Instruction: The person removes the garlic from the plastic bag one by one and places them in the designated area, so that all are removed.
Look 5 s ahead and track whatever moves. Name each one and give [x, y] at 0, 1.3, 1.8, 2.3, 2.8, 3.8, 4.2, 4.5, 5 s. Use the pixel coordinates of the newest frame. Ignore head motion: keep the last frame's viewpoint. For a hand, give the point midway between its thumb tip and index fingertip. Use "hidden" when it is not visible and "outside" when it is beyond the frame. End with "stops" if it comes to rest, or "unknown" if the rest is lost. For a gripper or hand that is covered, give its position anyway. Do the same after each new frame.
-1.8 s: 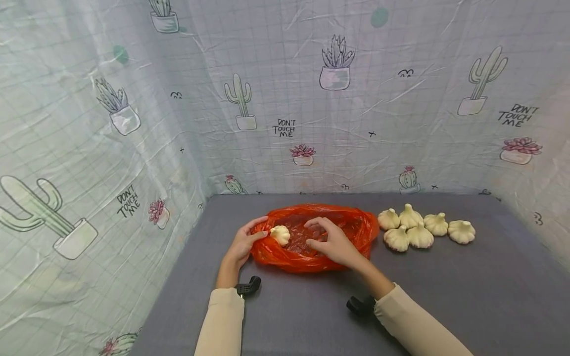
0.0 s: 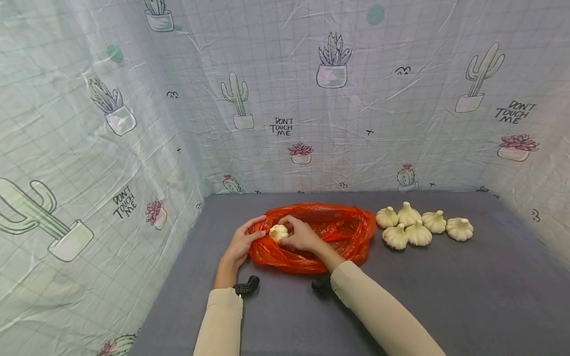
white garlic bulb: [279, 233] [289, 229] [302, 227] [315, 228] [327, 227] [356, 232] [370, 233] [380, 233] [396, 231]
right hand: [276, 234] [286, 230] [300, 228] [314, 229] [327, 228] [357, 232] [372, 233] [381, 233] [399, 228]

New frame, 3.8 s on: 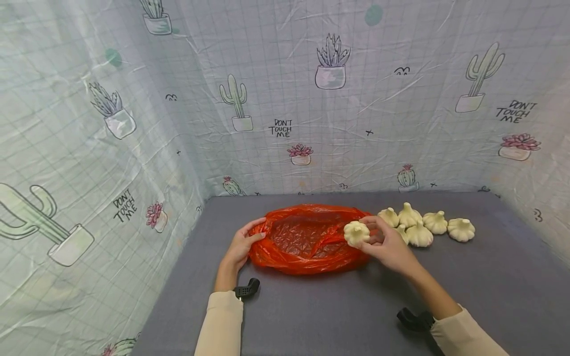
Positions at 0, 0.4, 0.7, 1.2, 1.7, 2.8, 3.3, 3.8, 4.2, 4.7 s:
white garlic bulb: [356, 233] [370, 234] [380, 234] [397, 232] [416, 223] [448, 230] [448, 236] [447, 240] stops
right hand: [357, 234] [372, 234] [381, 234] [399, 229] [418, 222] [448, 231] [448, 237] stops

